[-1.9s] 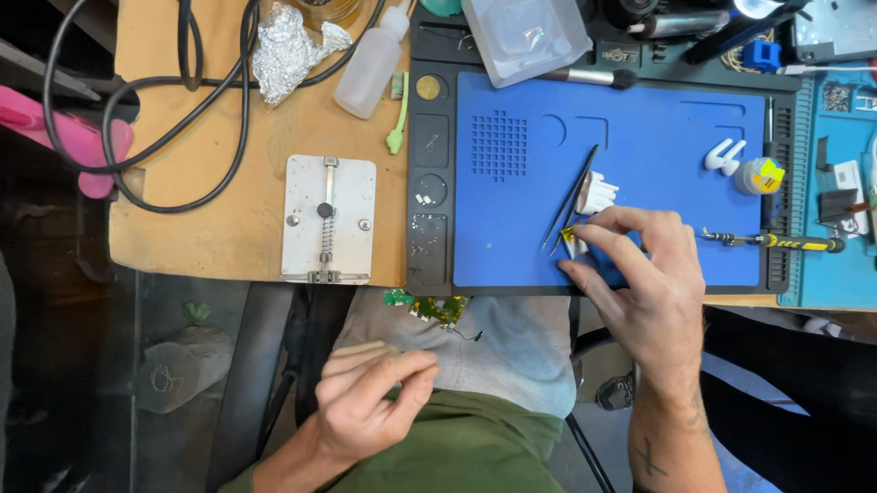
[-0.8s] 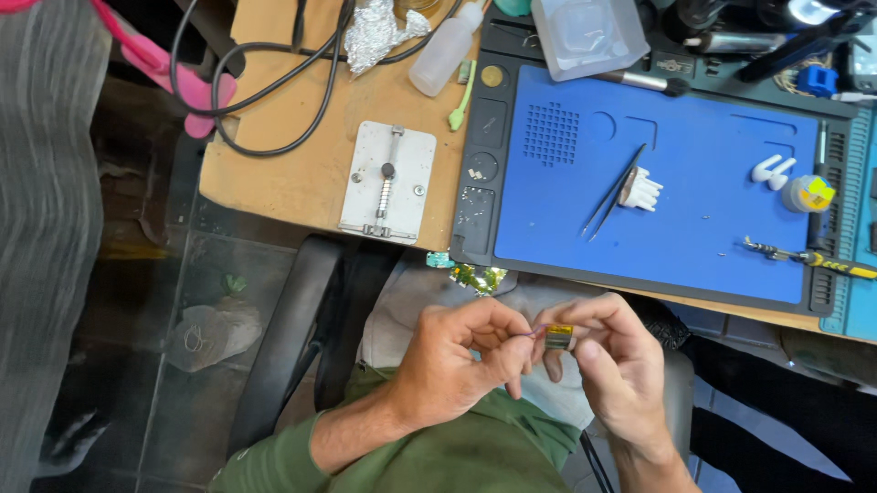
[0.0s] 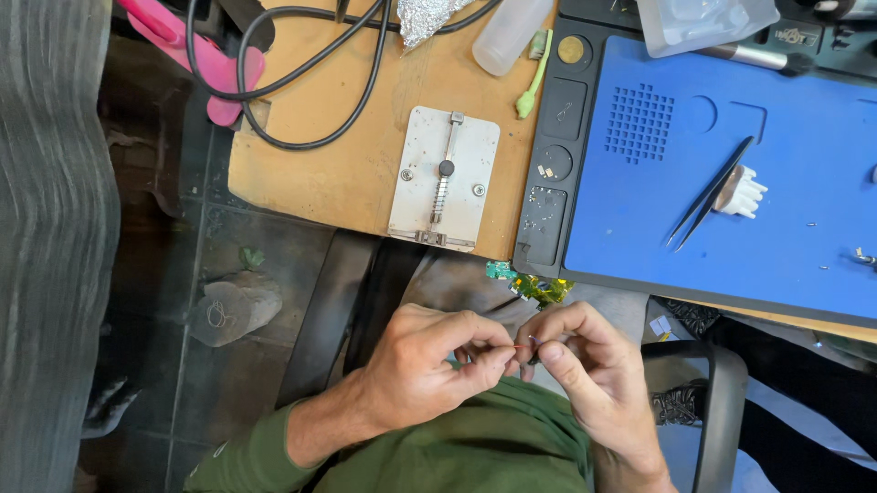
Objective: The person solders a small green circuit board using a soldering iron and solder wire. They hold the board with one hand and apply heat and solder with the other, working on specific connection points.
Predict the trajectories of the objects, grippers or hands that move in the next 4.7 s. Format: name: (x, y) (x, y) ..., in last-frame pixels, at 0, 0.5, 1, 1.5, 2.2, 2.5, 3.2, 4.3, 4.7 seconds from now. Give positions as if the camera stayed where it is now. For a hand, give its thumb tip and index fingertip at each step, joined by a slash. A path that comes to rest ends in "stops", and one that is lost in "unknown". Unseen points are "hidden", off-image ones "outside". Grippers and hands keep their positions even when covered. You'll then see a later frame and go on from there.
small battery with yellow tape and wires: (543, 351) (553, 348) (561, 342) (561, 355) (545, 351) (566, 351) (636, 339) (675, 253) (694, 247)
left hand: (513, 346)/(503, 348) (509, 341)/(503, 340) (504, 347)/(502, 347) (508, 356)/(506, 354) (500, 342)/(494, 348) (515, 351)/(507, 360) (589, 309)/(578, 325) outside (353, 320)/(306, 249)
right hand: (547, 346)/(541, 351) (517, 359)/(526, 346) (549, 342)/(539, 346) (550, 368)/(541, 357) (509, 362)/(521, 338) (532, 357)/(538, 351) (598, 331)/(596, 334) (649, 239)/(650, 247) (668, 226)/(696, 210)

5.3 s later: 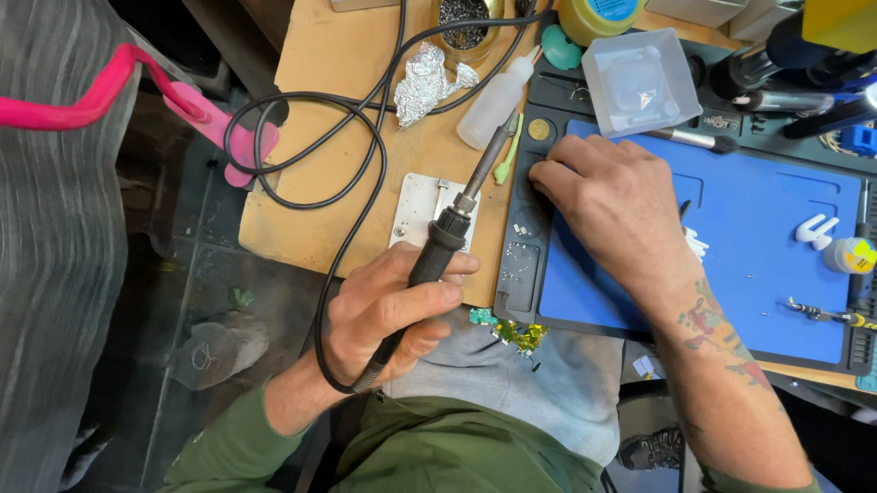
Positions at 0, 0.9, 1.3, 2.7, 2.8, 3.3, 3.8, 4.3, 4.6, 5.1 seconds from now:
black-handled soldering iron: (441, 244) (437, 201) (495, 183) (495, 262) (500, 272) (441, 343) (389, 405) (403, 395) stops
thin piece of solder wire: hidden hidden hidden (552, 350) (549, 352) (537, 361) (495, 336) (484, 327) stops
left hand: (439, 331)/(456, 290) (462, 294)/(471, 260) (522, 248)/(531, 244) (532, 337)/(527, 345) (537, 347)/(528, 353) (441, 419)/(463, 397) (390, 431)/(376, 417) (401, 421)/(390, 406) stops
right hand: (549, 175)/(544, 176) (541, 166)/(553, 165) (537, 244)/(545, 256) (562, 360)/(561, 333) (538, 396)/(542, 320) (547, 357)/(551, 358) (503, 332)/(510, 347) (490, 331)/(497, 340) stops

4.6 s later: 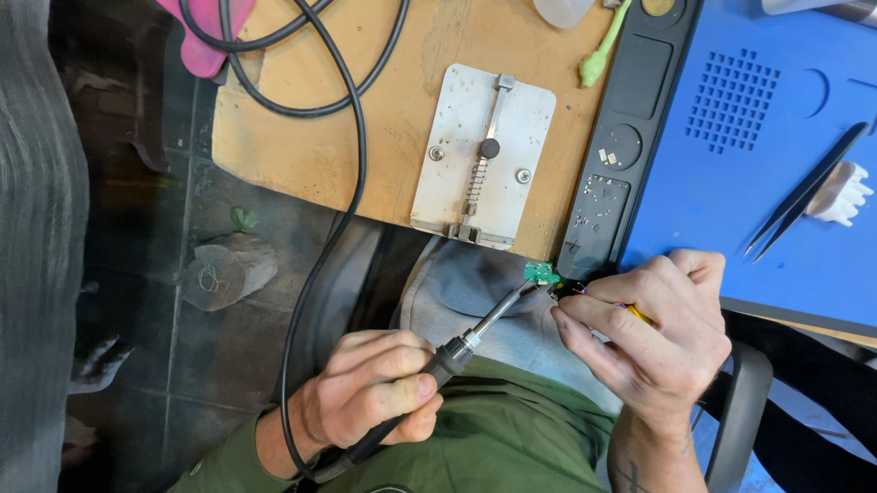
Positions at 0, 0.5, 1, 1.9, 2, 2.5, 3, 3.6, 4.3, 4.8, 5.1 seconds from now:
small battery with yellow tape and wires: (640, 315) (639, 315) (637, 314) (635, 316) (635, 315) (634, 315) (633, 315) (632, 314) (774, 270) (724, 319) (680, 339)
right hand: (562, 301)/(566, 311) (560, 297)/(565, 311) (559, 295)/(565, 310) (559, 297)/(560, 309) (560, 298)/(560, 310) (560, 301)/(560, 309) (557, 302)/(559, 307) (558, 299)/(560, 306) (745, 247)/(754, 211) (704, 318)/(728, 297) (694, 306)/(695, 319)

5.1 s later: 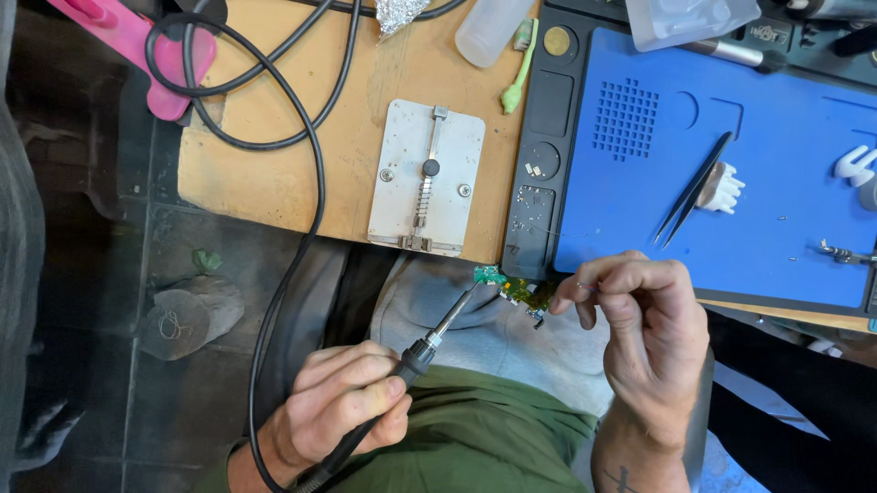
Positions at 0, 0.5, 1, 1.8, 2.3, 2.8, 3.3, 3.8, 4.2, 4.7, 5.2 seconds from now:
small battery with yellow tape and wires: (606, 315) (551, 350) (494, 385) (471, 386) (478, 386) (467, 403) hidden hidden hidden hidden hidden
black-handled soldering iron: (408, 368) (405, 375) (398, 389) (388, 379) (386, 400) (393, 389) (404, 379) (423, 382) (408, 381) (399, 369) (404, 358)
left hand: (407, 401)/(394, 385) (407, 409)/(390, 391) (414, 429)/(419, 422) (414, 402)/(404, 409) (414, 435)/(402, 444) (425, 414)/(409, 427) (430, 393)/(417, 414) (451, 396)/(440, 412) (395, 461)/(425, 410) (386, 403)/(390, 382) (395, 394)/(402, 369)
right hand: (613, 286)/(616, 297) (599, 303)/(598, 310) (467, 401)/(469, 396) (440, 399)/(440, 390) (460, 406)/(448, 410) (456, 423)/(447, 414) (465, 401)/(475, 403) (481, 416)/(477, 401) (541, 334)/(543, 341) (506, 286)/(506, 304) (499, 289)/(502, 300)

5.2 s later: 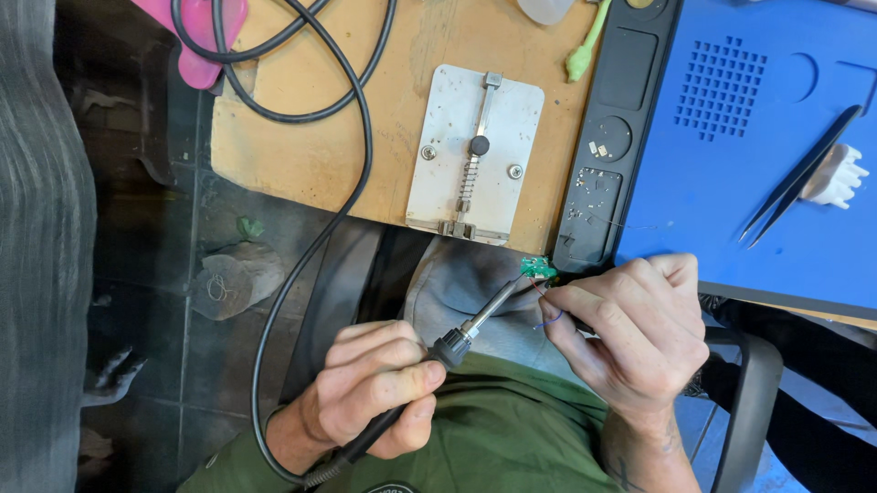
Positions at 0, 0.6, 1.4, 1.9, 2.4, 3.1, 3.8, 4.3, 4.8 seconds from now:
black-handled soldering iron: (440, 359) (441, 361) (439, 360) (439, 361) (438, 361) (438, 361) (431, 364) (431, 368) (455, 372)
left hand: (429, 397)/(437, 371) (429, 398)/(437, 372) (427, 399)/(438, 371) (426, 399)/(437, 374) (424, 399)/(435, 374) (423, 399)/(435, 373) (419, 402)/(427, 376) (420, 407)/(422, 382) (454, 413)/(461, 399)
right hand: (549, 292)/(552, 302) (548, 302)/(550, 302) (541, 306)/(544, 305) (541, 311)/(542, 305) (540, 308)/(541, 302) (540, 306)/(540, 302) (540, 304)/(543, 304) (548, 317)/(553, 315) (554, 316)/(557, 306)

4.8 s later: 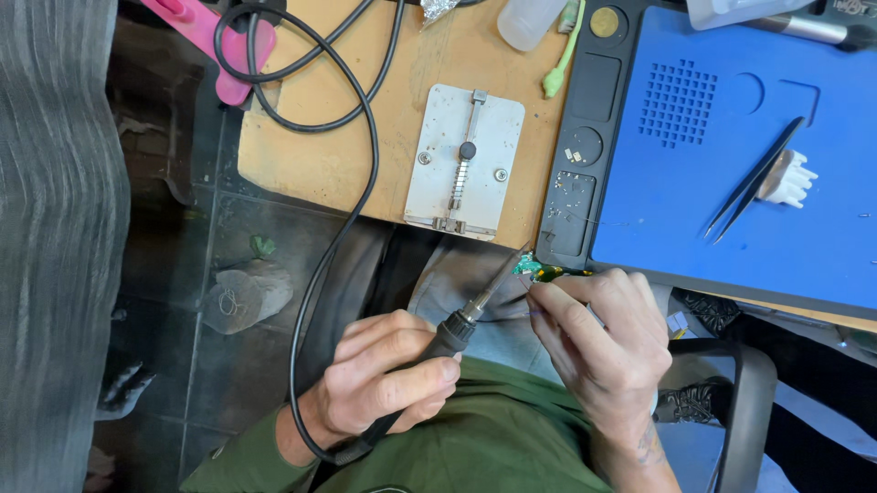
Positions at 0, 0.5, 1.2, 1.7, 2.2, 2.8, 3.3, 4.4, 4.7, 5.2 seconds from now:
black-handled soldering iron: (445, 342) (434, 345) (436, 342) (436, 343) (435, 343) (435, 343) (427, 342) (422, 341) stops
left hand: (444, 380)/(449, 365) (429, 377)/(434, 354) (427, 372)/(436, 354) (428, 371)/(436, 354) (426, 372)/(435, 354) (425, 370)/(436, 354) (418, 372)/(426, 352) (412, 375)/(416, 356) stops
right hand: (536, 298)/(539, 290) (530, 283)/(535, 285) stops

